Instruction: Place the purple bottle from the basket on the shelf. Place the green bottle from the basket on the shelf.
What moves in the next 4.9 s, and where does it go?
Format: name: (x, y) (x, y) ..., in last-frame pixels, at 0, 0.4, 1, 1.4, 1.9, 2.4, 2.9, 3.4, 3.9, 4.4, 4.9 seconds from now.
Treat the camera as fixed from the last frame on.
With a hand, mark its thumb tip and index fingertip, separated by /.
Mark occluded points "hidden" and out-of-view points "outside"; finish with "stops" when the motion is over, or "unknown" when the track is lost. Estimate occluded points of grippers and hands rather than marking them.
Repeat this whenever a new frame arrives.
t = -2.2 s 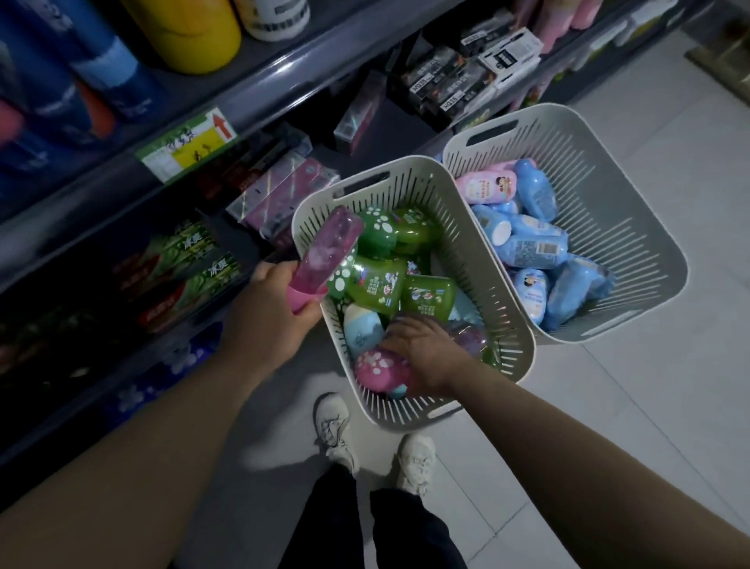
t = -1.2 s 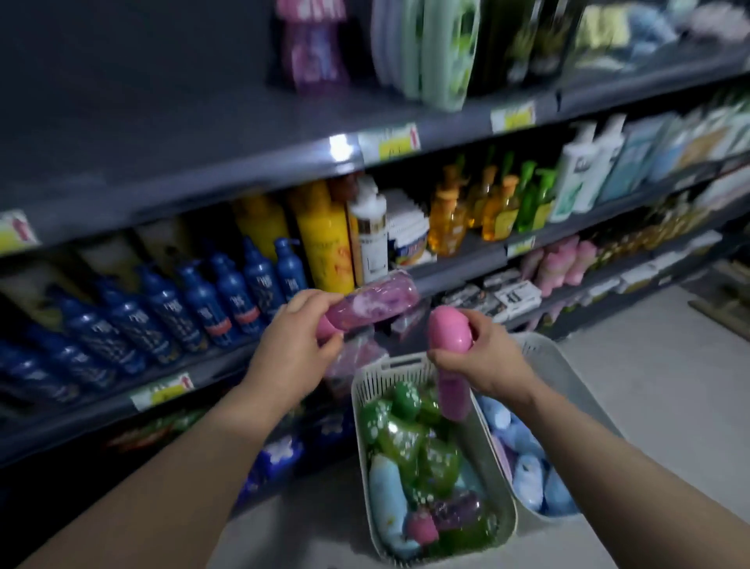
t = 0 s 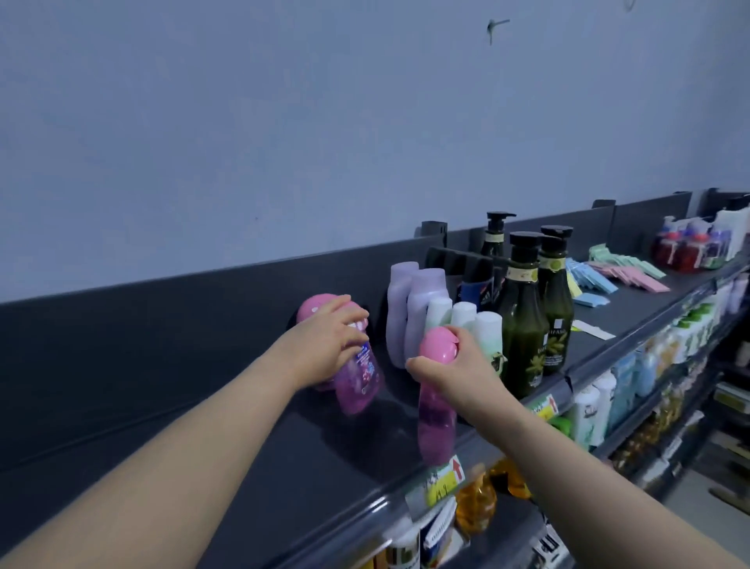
purple bottle with pink mushroom cap: (437, 397) (408, 385) (379, 380) (367, 374) stops
left hand: (359, 346)/(366, 339) (354, 349)/(368, 327) (335, 362)/(340, 309) (310, 363)/(314, 323) (319, 402)/(321, 360) outside outside outside outside outside outside
right hand: (407, 361)/(429, 331) (383, 354)/(405, 329) (342, 341)/(392, 324) (341, 368)/(390, 325) (390, 420)/(416, 372) outside outside outside outside outside outside

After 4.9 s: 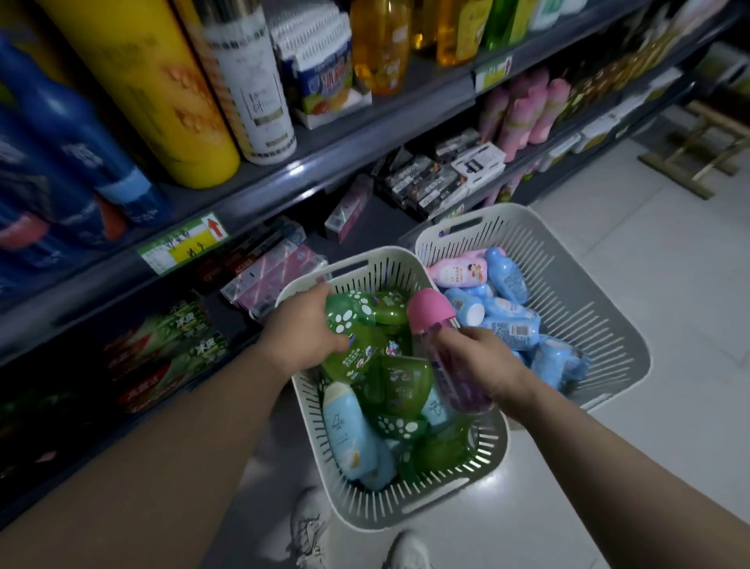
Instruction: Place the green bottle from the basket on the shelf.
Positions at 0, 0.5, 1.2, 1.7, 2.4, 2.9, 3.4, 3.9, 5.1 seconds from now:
purple bottle with pink mushroom cap: (449, 351) outside hidden outside hidden outside stops
green bottle with mushroom cap: (353, 337) hidden hidden hidden hidden outside outside outside outside
left hand: (349, 343)/(338, 307) outside unknown
right hand: (429, 336)/(433, 353) outside unknown

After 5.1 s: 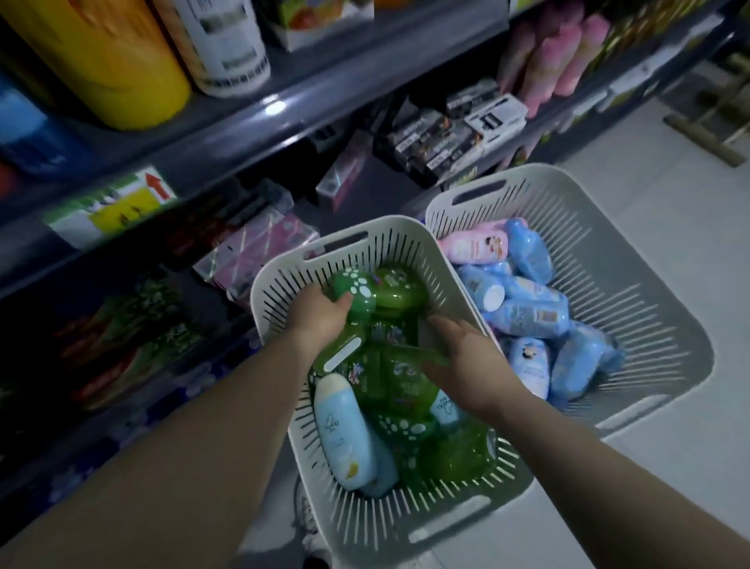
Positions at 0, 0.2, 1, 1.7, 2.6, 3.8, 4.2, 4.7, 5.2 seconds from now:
green bottle with mushroom cap: (355, 296) (356, 296) (335, 309) (290, 224) hidden hidden hidden hidden hidden
green bottle with mushroom cap: (409, 392) (409, 392) (406, 396) (438, 323) hidden hidden hidden hidden hidden
left hand: (351, 291)/(329, 295) (367, 273)/(349, 290) (334, 329)/(306, 284) (285, 232)/(190, 118) unknown
right hand: (422, 363)/(427, 312) (411, 364)/(419, 317) (395, 402)/(431, 371) (427, 309)/(449, 297) unknown

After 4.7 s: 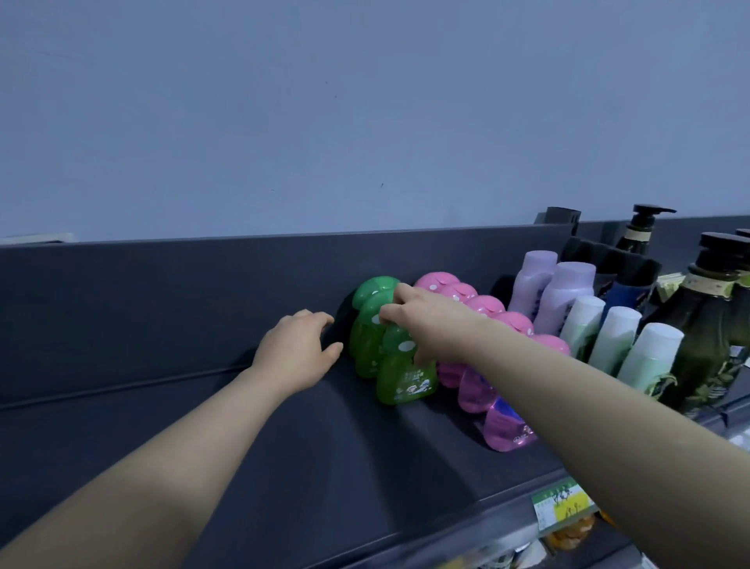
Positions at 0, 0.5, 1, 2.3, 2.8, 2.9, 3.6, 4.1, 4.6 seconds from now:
left hand: (342, 337)/(333, 313) (345, 353)/(334, 327) (397, 416)/(379, 374) outside outside outside outside outside outside
right hand: (417, 354)/(383, 317) (417, 348)/(398, 296) (487, 425)/(482, 351) outside outside outside outside outside outside

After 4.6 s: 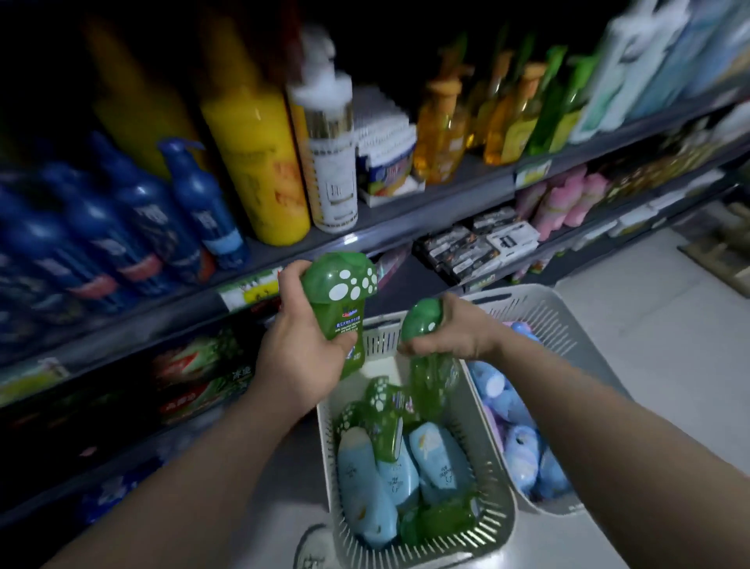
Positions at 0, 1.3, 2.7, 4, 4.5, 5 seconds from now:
green bottle with mushroom cap: (340, 311) outside outside stops
green bottle with mushroom cap: (428, 354) outside outside hidden hidden hidden
left hand: (357, 329)/(317, 263) outside outside (371, 370)/(360, 350) (356, 409)/(353, 398) (355, 416)/(352, 413)

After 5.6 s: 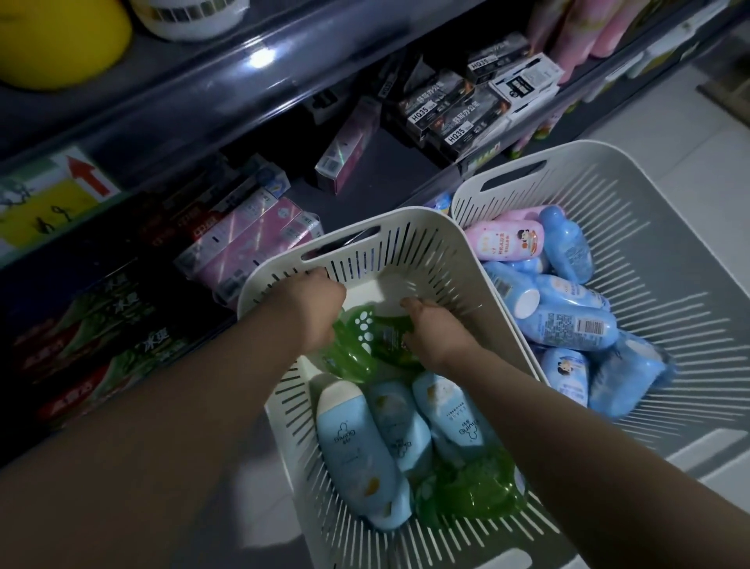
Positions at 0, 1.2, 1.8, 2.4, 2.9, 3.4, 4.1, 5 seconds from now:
green bottle with mushroom cap: (383, 336) (530, 171) hidden hidden hidden hidden hidden hidden
right hand: (414, 332)/(402, 297) (498, 226)/(578, 111) unknown

